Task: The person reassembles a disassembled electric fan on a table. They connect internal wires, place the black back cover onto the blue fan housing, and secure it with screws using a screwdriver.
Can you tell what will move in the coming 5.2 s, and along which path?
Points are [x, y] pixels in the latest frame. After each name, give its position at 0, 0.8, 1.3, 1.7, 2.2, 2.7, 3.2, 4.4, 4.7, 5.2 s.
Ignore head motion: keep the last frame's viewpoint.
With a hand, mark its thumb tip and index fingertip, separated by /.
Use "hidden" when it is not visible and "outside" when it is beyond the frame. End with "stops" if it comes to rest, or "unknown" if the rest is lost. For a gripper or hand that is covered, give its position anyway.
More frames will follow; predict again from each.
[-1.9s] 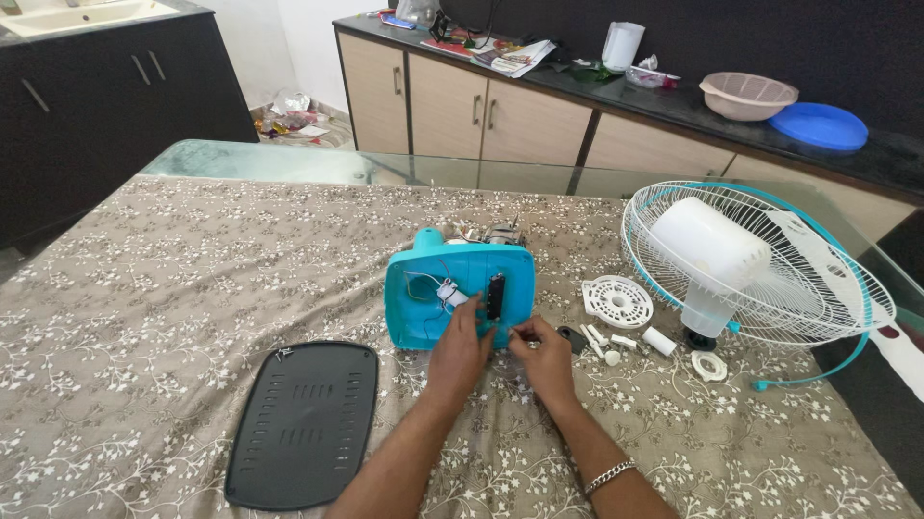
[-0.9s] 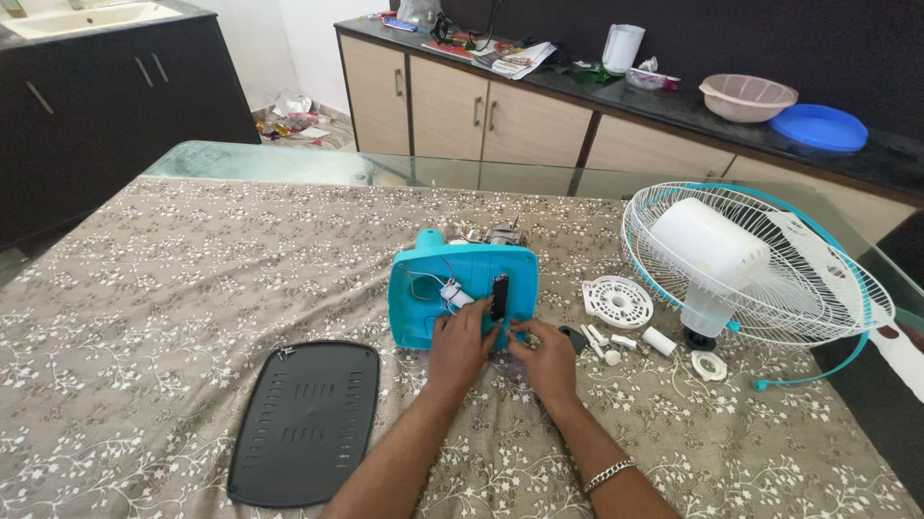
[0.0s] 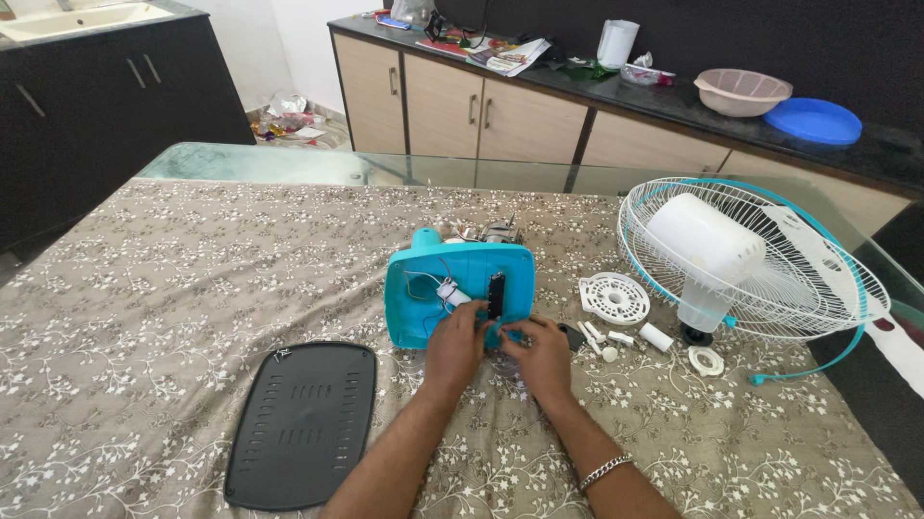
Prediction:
green screwdriver: hidden hidden hidden hidden hidden hidden [541, 344] [523, 333] [527, 337] [518, 341]
left hand: [489, 322]/[482, 302] [491, 333]/[486, 307] [492, 334]/[493, 317] stops
right hand: [502, 338]/[507, 327] [497, 334]/[503, 328] [498, 331]/[504, 330] [501, 330]/[508, 330] [540, 320]/[547, 315] [541, 338]/[545, 330] [548, 313]/[540, 317] [508, 332]/[508, 319] [510, 333]/[520, 324] [507, 339]/[509, 321]

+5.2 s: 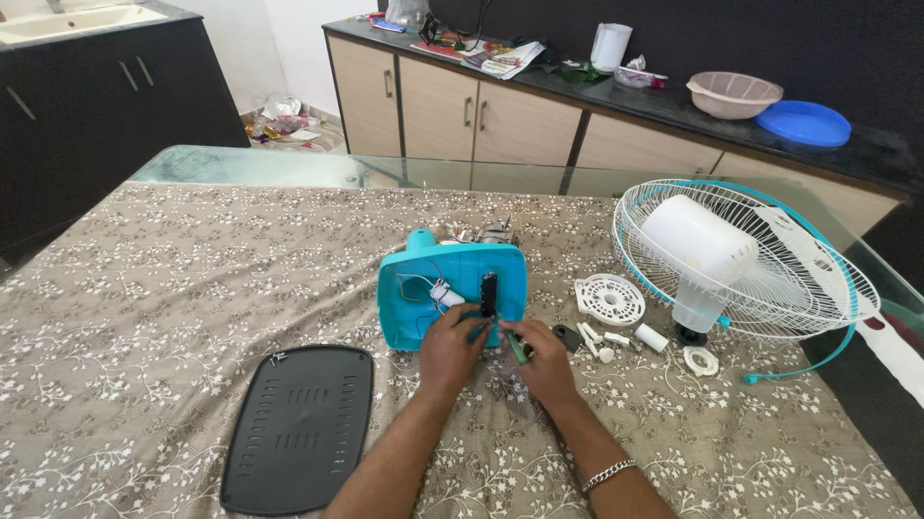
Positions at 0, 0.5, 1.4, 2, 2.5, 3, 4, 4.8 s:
green screwdriver: [513, 342] [512, 336] [505, 344] [486, 332] stops
left hand: [489, 331]/[484, 321] [489, 330]/[481, 317] [488, 332]/[487, 321] [480, 334]/[487, 317] [480, 341]/[476, 312] [385, 295]/[382, 288] [382, 291]/[391, 295] [383, 290]/[391, 295]
right hand: [502, 340]/[504, 322] [502, 340]/[503, 327] [499, 346]/[498, 331] [496, 358]/[480, 345] [493, 360]/[481, 343] stops

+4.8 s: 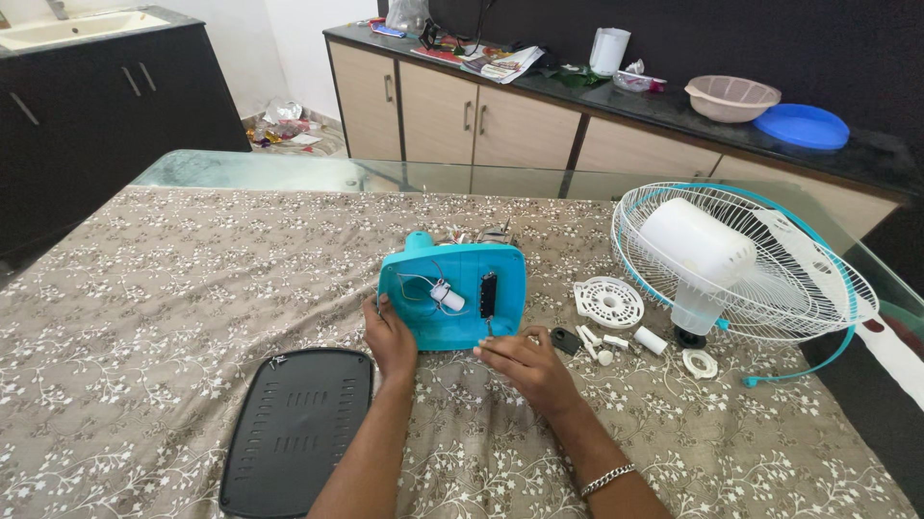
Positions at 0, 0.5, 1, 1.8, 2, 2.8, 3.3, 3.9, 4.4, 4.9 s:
green screwdriver: [492, 337] [496, 341] [494, 336] [489, 329] [490, 328] [515, 332] [512, 340] stops
right hand: [492, 369]/[480, 352] [495, 366]/[481, 356] [487, 368]/[474, 354] [503, 355]/[487, 342] [497, 355]/[486, 346] [508, 333]/[521, 325] [508, 345]/[513, 332] stops

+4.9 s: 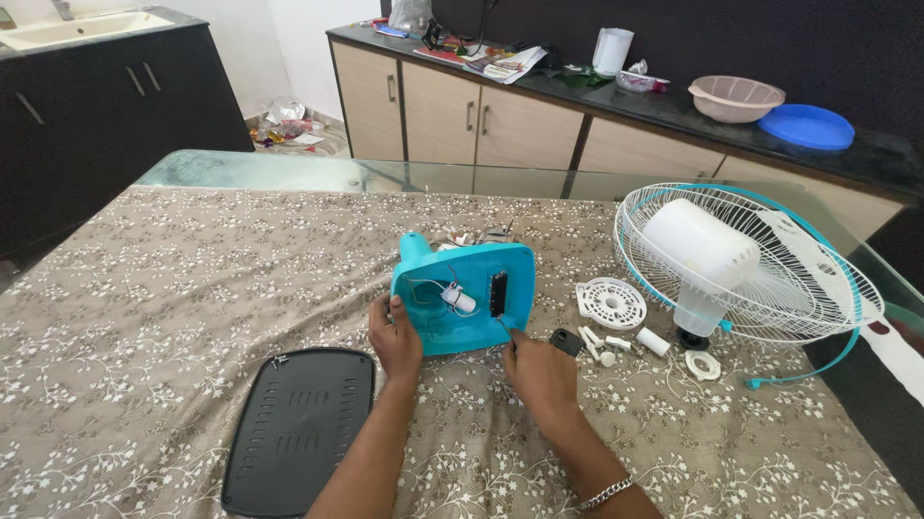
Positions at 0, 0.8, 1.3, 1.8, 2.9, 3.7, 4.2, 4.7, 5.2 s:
green screwdriver: [510, 339] [508, 335] [512, 338] [511, 337] hidden [551, 377] stops
left hand: [396, 295]/[397, 296] [398, 296]/[398, 296] [398, 294]/[404, 297] [391, 296]/[397, 299] [380, 293]/[377, 286] [285, 370]/[267, 354] [287, 367]/[275, 354] [284, 366]/[275, 354] [287, 362]/[278, 363]
right hand: [508, 346]/[514, 335] [507, 345]/[514, 342] [511, 335]/[497, 336] [512, 334]/[505, 339] [522, 355]/[528, 336] [447, 361]/[450, 353] [431, 366]/[435, 359] [392, 378]/[394, 369] [363, 377]/[366, 376]

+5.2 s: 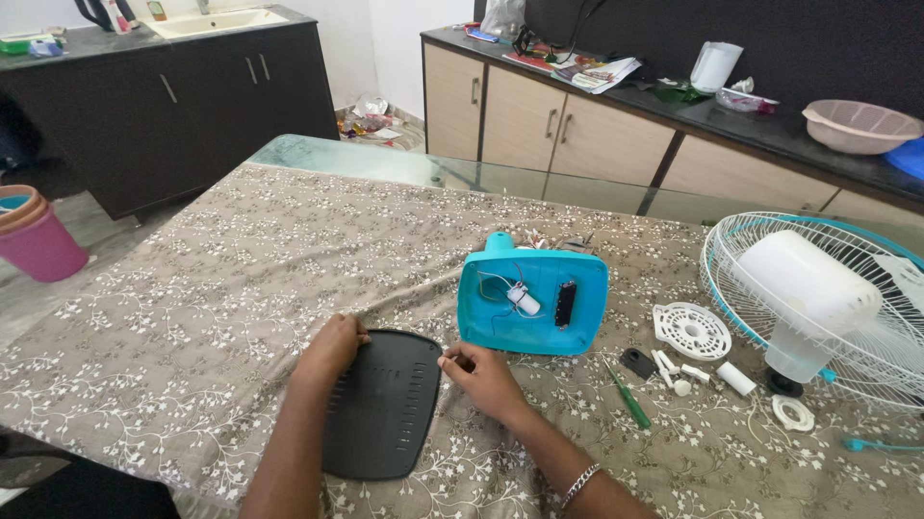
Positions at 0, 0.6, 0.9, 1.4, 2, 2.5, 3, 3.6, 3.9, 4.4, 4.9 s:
black plastic cover: [375, 402] [375, 402] [375, 402] [375, 402] [375, 402] [375, 402] [375, 402] [377, 403] [379, 403] [386, 404] [501, 350]
left hand: [370, 337]/[361, 337] [377, 344]/[362, 337] [387, 345]/[371, 340] [445, 348]/[449, 334] [352, 345]/[342, 336] [348, 366]/[339, 342] [434, 364]/[429, 333] [417, 338]/[403, 312] [421, 341]/[412, 328] [431, 329]/[421, 325] [446, 319]/[448, 301]
right hand: [442, 361]/[444, 361] [465, 337]/[449, 342] [474, 331]/[446, 343] [470, 344]/[453, 348] [479, 341]/[454, 344] [480, 338]/[453, 341] [481, 341]/[455, 345] [542, 348]/[544, 367] [620, 360]/[626, 366] [624, 377]/[634, 371] [566, 355]/[534, 363]

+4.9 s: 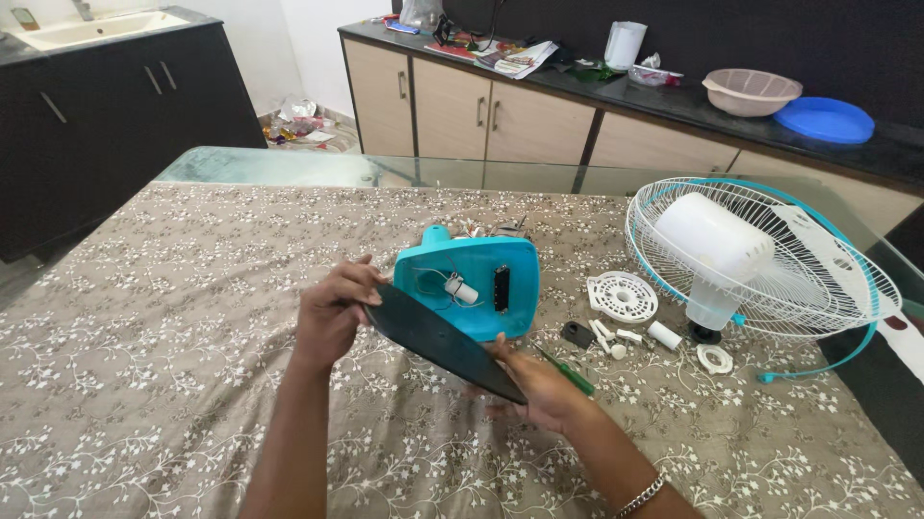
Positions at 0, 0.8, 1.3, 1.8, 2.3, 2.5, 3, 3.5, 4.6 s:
black plastic cover: [442, 343] [473, 317] [492, 260] [482, 306] [472, 293] stops
left hand: [373, 321]/[374, 302] [409, 318]/[407, 290] [466, 324]/[465, 309] [427, 288]/[411, 269] [406, 288]/[396, 278] [405, 281]/[394, 275] [397, 281]/[394, 271] [398, 282]/[395, 271] [396, 275]/[398, 255]
right hand: [505, 339]/[477, 350] [530, 302]/[538, 273] [519, 310]/[520, 289] [534, 305]/[551, 275] [527, 282]/[544, 258] [522, 278]/[541, 251] [535, 279]/[541, 261] [534, 276]/[539, 258] [538, 269]/[540, 259]

